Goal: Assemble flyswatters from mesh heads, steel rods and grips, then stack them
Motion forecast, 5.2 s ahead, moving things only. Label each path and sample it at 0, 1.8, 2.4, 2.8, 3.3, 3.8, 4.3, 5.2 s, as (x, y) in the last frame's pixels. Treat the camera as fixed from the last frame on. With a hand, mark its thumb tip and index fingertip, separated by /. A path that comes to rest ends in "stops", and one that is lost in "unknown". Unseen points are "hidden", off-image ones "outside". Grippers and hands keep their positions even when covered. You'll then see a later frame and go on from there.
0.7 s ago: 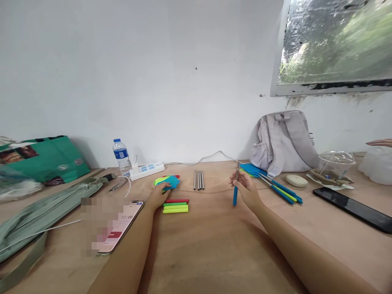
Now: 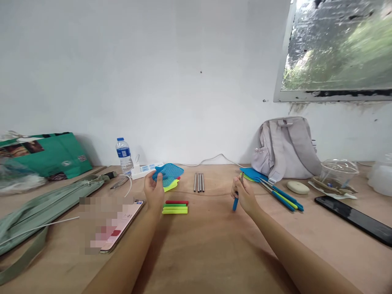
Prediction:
blue mesh flyswatter head: (169, 173) hidden (188, 202) (189, 202) (191, 201) (184, 194) (179, 192) (173, 192)
telescopic steel rod with blue grip: (238, 192) (223, 200) (224, 201) (226, 205) (228, 204) (225, 206) (222, 203) (219, 198)
right hand: (234, 178)/(238, 187) (228, 203)/(223, 200) (229, 205)/(227, 204) (228, 208)/(226, 209) (228, 207)/(229, 208) (225, 207)/(224, 210) (223, 207)/(221, 205) (226, 201)/(225, 199)

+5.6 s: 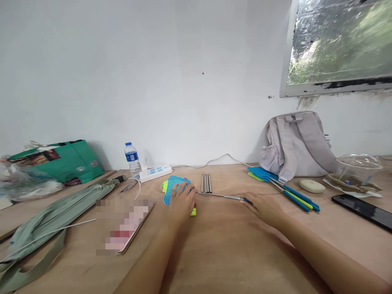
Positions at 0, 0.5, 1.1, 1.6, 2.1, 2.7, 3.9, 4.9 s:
blue mesh flyswatter head: (176, 189) (161, 198) (145, 194) (137, 194) (130, 194) (108, 194) (93, 194) (96, 195)
telescopic steel rod with blue grip: (228, 197) (218, 202) (216, 197) (215, 193) (213, 192) (202, 196) (207, 190) (210, 191)
left hand: (196, 194)/(199, 193) (214, 204)/(216, 201) (191, 197)/(196, 196) (187, 195)/(189, 193) (180, 194)/(181, 193) (208, 200)/(202, 197) (184, 193)/(180, 194) (182, 194)/(179, 195)
right hand: (242, 201)/(239, 199) (235, 207)/(233, 206) (245, 200)/(241, 198) (252, 197)/(249, 196) (255, 196)/(254, 194) (245, 203)/(248, 202) (277, 189)/(283, 190) (281, 189)/(287, 191)

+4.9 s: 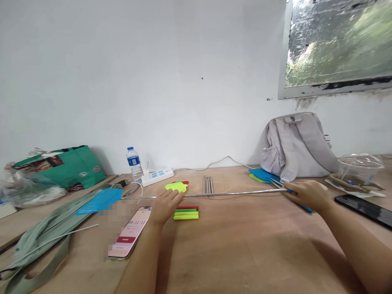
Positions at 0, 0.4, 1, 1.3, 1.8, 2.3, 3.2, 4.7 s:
blue mesh flyswatter head: (101, 201) (130, 180) (133, 195) (132, 196) (135, 197) (134, 201) (143, 202) (179, 183)
telescopic steel rod with blue grip: (213, 194) (226, 183) (236, 187) (235, 189) (237, 192) (235, 194) (230, 191) (217, 209)
left hand: (185, 198)/(182, 199) (175, 188)/(168, 180) (132, 192)/(138, 183) (131, 193)/(136, 184) (131, 198)/(139, 185) (134, 200)/(139, 193) (144, 203)/(146, 197) (184, 186)/(193, 189)
right hand: (285, 191)/(291, 193) (292, 185)/(300, 187) (306, 182)/(313, 181) (305, 185)/(313, 181) (309, 187)/(313, 188) (305, 192)/(311, 193) (292, 186)/(295, 189) (225, 220)/(226, 219)

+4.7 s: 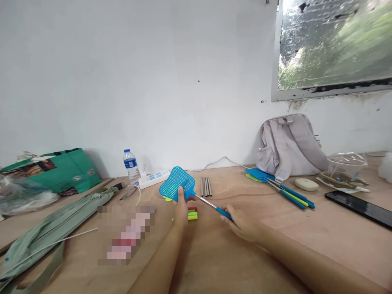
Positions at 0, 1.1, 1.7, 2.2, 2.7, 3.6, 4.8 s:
blue mesh flyswatter head: (178, 184) (255, 172) stops
telescopic steel rod with blue grip: (215, 207) (284, 188) (281, 191) stops
telescopic steel rod: (210, 186) (210, 186) (210, 186) (215, 189) (233, 192) (244, 207) (245, 219)
neon yellow grip: (192, 218) (192, 218) (192, 218) (190, 217) (191, 219) (210, 214) (234, 219)
left hand: (182, 187)/(191, 190) (171, 198)/(177, 196) (190, 208)/(193, 212) (193, 219)/(196, 219) (195, 222)/(193, 220) (219, 217)/(219, 216) (235, 227)/(238, 227)
right hand: (223, 219)/(224, 218) (265, 187)/(263, 183) (213, 199)/(210, 196) (218, 197)/(219, 198) (234, 194)/(233, 199) (233, 203)/(227, 206) (244, 204)/(252, 214)

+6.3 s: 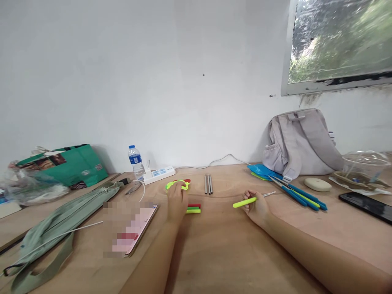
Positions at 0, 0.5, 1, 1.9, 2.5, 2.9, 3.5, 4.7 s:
telescopic steel rod: (262, 196) (261, 196) (263, 196) (242, 188) (237, 198) (240, 200) (241, 203) (228, 205)
neon yellow grip: (244, 203) (245, 201) (244, 198) (257, 201) (256, 204) (257, 202) (256, 205) (244, 208)
neon yellow mesh flyswatter head: (177, 186) (177, 186) (177, 186) (200, 191) (208, 198) (210, 199) (211, 200) (194, 197)
left hand: (183, 191)/(188, 187) (176, 198)/(183, 195) (178, 198)/(182, 194) (200, 189)/(185, 177) (208, 194)/(197, 182) (211, 197)/(201, 184) (211, 198)/(203, 186) (216, 206)/(217, 204)
right hand: (247, 191)/(249, 196) (247, 191)/(250, 195) (247, 190)/(249, 194) (247, 197)/(243, 199) (247, 204)/(241, 204) (248, 204)/(240, 201) (244, 206)/(244, 211) (237, 209)/(235, 208)

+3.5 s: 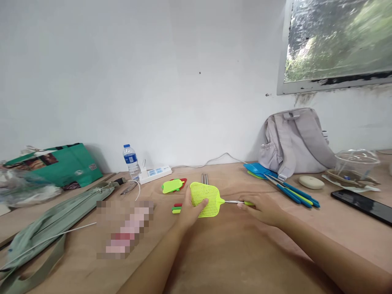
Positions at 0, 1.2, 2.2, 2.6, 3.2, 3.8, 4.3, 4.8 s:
telescopic steel rod: (236, 202) (224, 204) (222, 188) (224, 179) (210, 188) (208, 190) (214, 186) (216, 177)
neon yellow grip: (251, 204) (239, 207) (271, 184) hidden hidden hidden (294, 179) (299, 181)
neon yellow mesh flyswatter head: (205, 200) (188, 197) (160, 188) (146, 182) (131, 198) (113, 201) (131, 194) (123, 175)
left hand: (207, 198)/(198, 186) (211, 205)/(212, 203) (181, 192)/(182, 190) (164, 186)/(165, 183) (185, 193)/(191, 190) (174, 195)/(174, 194) (173, 190)/(171, 179) unknown
right hand: (239, 205)/(239, 209) (232, 208)/(230, 207) (264, 186)/(261, 183) (286, 180)/(283, 177) (275, 182)/(274, 181) (286, 183)/(286, 180) (286, 178)/(290, 181) (291, 180)/(295, 186)

